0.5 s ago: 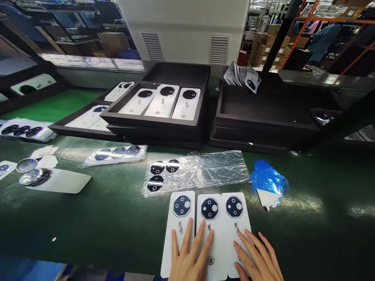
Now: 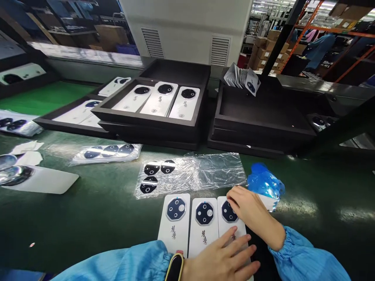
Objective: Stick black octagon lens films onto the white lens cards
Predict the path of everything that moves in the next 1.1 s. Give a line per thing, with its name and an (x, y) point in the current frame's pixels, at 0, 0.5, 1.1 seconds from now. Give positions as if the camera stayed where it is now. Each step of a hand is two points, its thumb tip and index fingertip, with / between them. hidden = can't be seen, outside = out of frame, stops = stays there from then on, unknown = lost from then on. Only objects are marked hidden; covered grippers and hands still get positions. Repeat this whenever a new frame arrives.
left hand: (250, 278)/(259, 263) (244, 263)/(253, 255) (242, 261)/(252, 254)

